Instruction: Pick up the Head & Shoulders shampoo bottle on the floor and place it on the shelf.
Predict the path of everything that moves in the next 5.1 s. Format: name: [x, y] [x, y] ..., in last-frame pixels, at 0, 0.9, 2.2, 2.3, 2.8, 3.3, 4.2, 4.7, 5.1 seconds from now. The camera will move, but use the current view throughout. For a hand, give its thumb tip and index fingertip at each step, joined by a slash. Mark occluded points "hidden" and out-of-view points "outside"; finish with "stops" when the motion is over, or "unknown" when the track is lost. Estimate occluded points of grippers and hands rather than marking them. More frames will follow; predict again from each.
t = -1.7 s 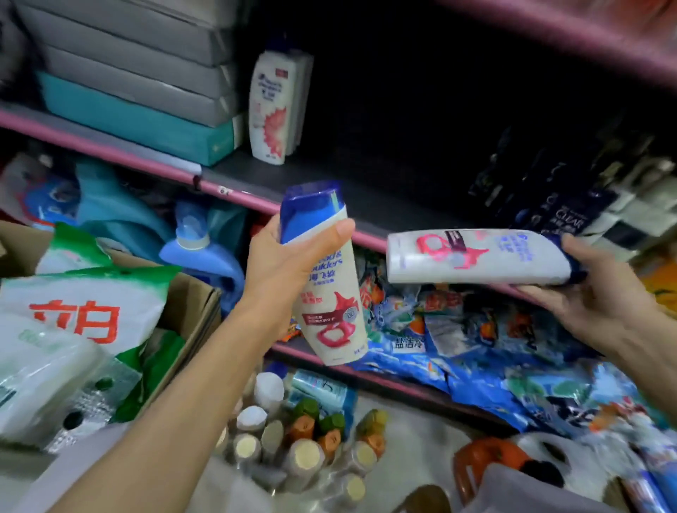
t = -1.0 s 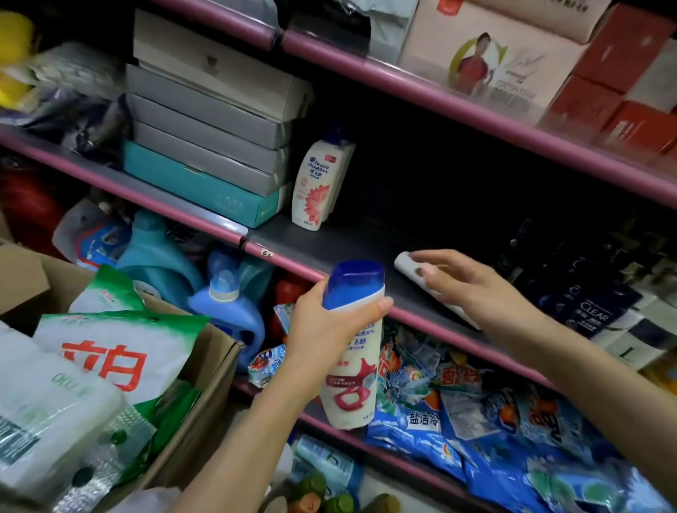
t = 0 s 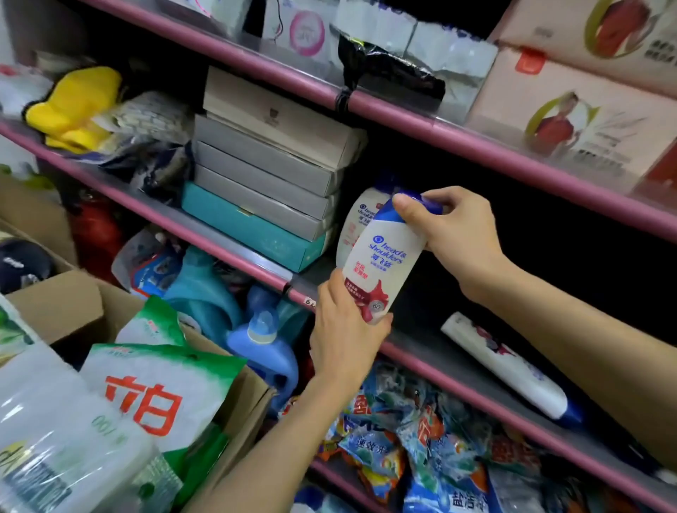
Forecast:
Head & Shoulders bottle with blue cap: [383, 257] [362, 226] [372, 237] stops
Head & Shoulders bottle with blue cap: [512, 370] [512, 370] [522, 374] [521, 373] [521, 368] [529, 312] [485, 293] [392, 257] [350, 238]
left hand: [393, 315]/[343, 270] [366, 268]/[334, 248] [502, 372]/[507, 341] [505, 376]/[511, 342] [512, 380]/[517, 335] [523, 329]/[498, 275] [491, 306]/[455, 271] [406, 269]/[362, 224] [362, 255]/[318, 226]
right hand: [394, 193]/[414, 198] [372, 193]/[375, 178] [530, 378]/[543, 377] [531, 390]/[546, 393] [524, 406]/[543, 385] [536, 309]/[544, 273] [498, 250]/[495, 234] [401, 209]/[406, 193] [361, 186]/[364, 182]

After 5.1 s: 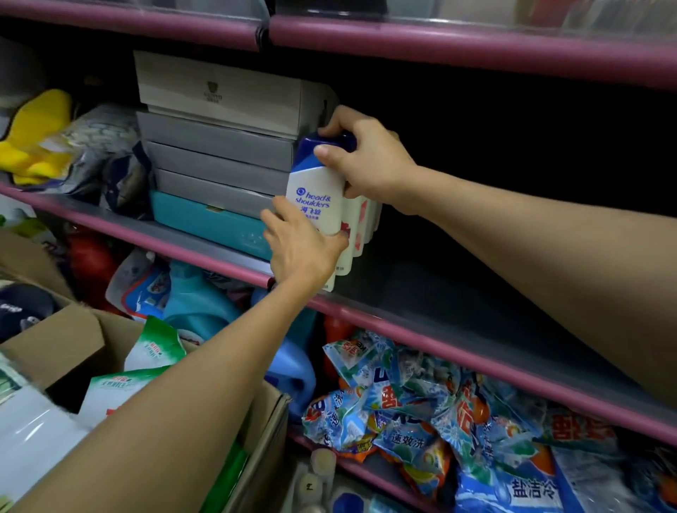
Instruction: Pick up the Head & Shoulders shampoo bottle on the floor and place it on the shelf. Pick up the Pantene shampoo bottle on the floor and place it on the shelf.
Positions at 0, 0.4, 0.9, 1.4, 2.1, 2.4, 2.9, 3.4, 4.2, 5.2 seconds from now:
white Pantene bottle with gold cap: hidden hidden hidden hidden hidden outside outside outside outside [547, 306]
left hand: [347, 230]/[289, 207] [343, 231]/[293, 208] [342, 233]/[295, 210] [343, 234]/[296, 208] [328, 269]/[290, 247] [339, 353]/[312, 327] outside outside outside outside/[492, 392]
right hand: [318, 142]/[323, 138] [382, 115]/[381, 121] [334, 198]/[369, 157] [336, 236]/[347, 224] [350, 264]/[354, 250] [370, 343]/[364, 323] outside outside outside [586, 389]/[634, 346]

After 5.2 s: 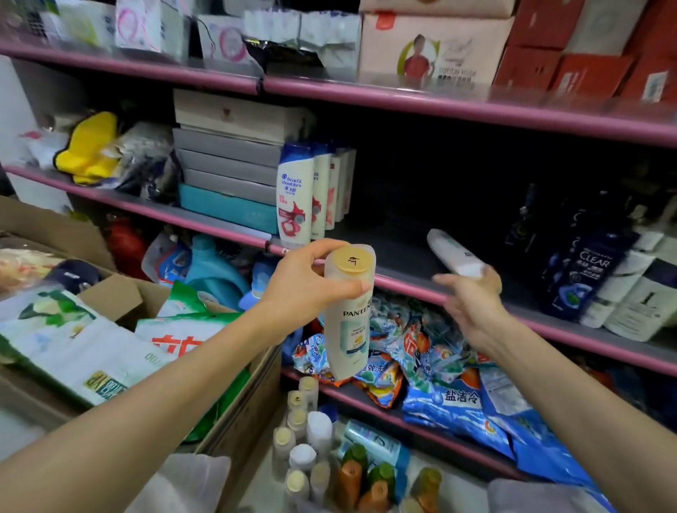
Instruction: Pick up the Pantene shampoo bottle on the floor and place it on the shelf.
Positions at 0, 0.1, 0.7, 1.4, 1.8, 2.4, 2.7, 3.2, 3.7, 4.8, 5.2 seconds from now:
white Pantene bottle with blue label: [348, 312] [355, 311] [368, 345] [371, 218] [366, 186] [371, 171] [373, 169] [373, 171] [375, 170] stops
white Pantene bottle with gold cap: [458, 257] [466, 266] [466, 266] [466, 266] [466, 266] [466, 266] [466, 266] [466, 266] [466, 266] [432, 225] [429, 230]
left hand: [368, 283]/[358, 250] [375, 284]/[368, 247] [376, 265]/[380, 243] [402, 287]/[368, 244] [384, 237]/[356, 217] [384, 216]/[364, 203] [383, 209]/[362, 196] [383, 207]/[362, 194] [390, 216]/[367, 199] [450, 229]/[437, 203] [447, 227]/[440, 212]
right hand: [432, 273]/[472, 259] [379, 317]/[394, 260] [342, 328]/[357, 310] [365, 229]/[386, 215] [359, 176]/[375, 162] [372, 154]/[379, 142] [373, 154]/[392, 133] [371, 141]/[384, 141] [402, 174]/[405, 165] [458, 190]/[438, 230] [449, 157]/[445, 181]

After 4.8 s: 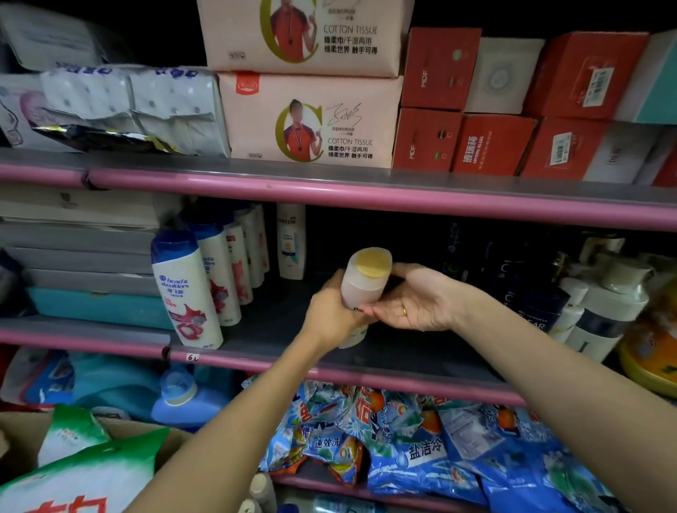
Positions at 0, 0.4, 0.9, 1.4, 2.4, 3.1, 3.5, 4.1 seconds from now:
white Pantene bottle with gold cap: [361, 294] [358, 305] [359, 304] [354, 284] [287, 240] [283, 233] [282, 232] [281, 244]
left hand: [379, 311]/[360, 276] [375, 314]/[365, 287] [375, 315]/[363, 287] [366, 334]/[324, 295] [287, 278]/[273, 275] [285, 271]/[271, 266] [286, 272]/[272, 267] [298, 289]/[285, 284]
right hand: [380, 263]/[366, 309] [361, 236]/[364, 253] [357, 241]/[364, 252] [333, 283]/[360, 261] [279, 275]/[296, 260] [273, 265]/[291, 253] [273, 265]/[291, 253] [288, 284]/[299, 271]

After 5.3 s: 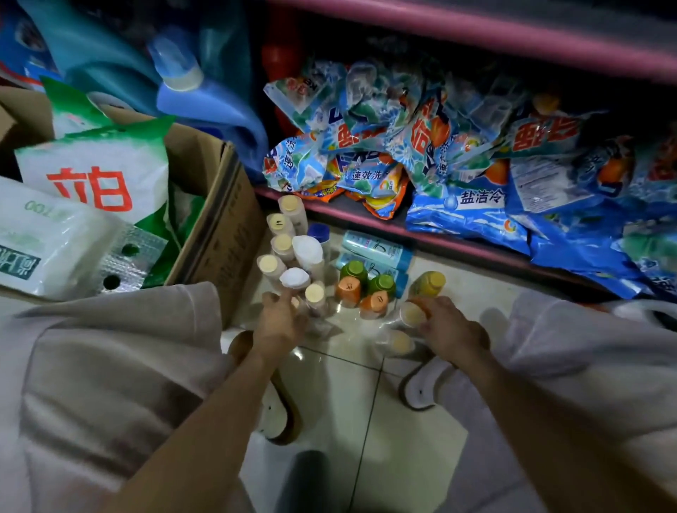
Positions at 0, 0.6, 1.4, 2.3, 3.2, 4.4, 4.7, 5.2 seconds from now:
small white Pantene bottle with gold cap: [297, 309] [285, 313] [195, 7] outside outside outside outside outside
white Pantene bottle with teal label: [407, 316] [399, 319] [582, 47] outside stops
left hand: [304, 312]/[295, 290] [296, 304]/[278, 293] outside unknown
right hand: [415, 320]/[412, 298] [408, 316]/[407, 297] outside [391, 59]/outside outside outside outside outside

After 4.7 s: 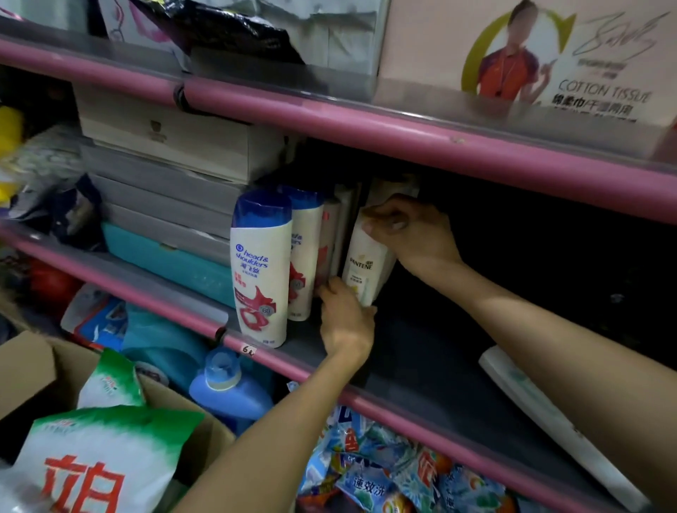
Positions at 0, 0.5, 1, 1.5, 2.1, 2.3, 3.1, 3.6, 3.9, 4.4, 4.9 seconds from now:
white Pantene bottle with teal label: [561, 426] [561, 426] [566, 429] [584, 439] outside outside outside outside outside [455, 403] [352, 284]
left hand: [373, 304]/[341, 287] [369, 297]/[340, 277] [391, 336]/[366, 314] [549, 471]/[561, 380] outside outside outside outside outside [466, 467]/[405, 411] [369, 324]/[329, 301]
right hand: [367, 219]/[370, 215] [363, 216]/[367, 215] [487, 364]/[494, 317] [571, 412]/[554, 410] outside outside outside outside outside [465, 328]/[490, 310] [396, 211]/[383, 205]

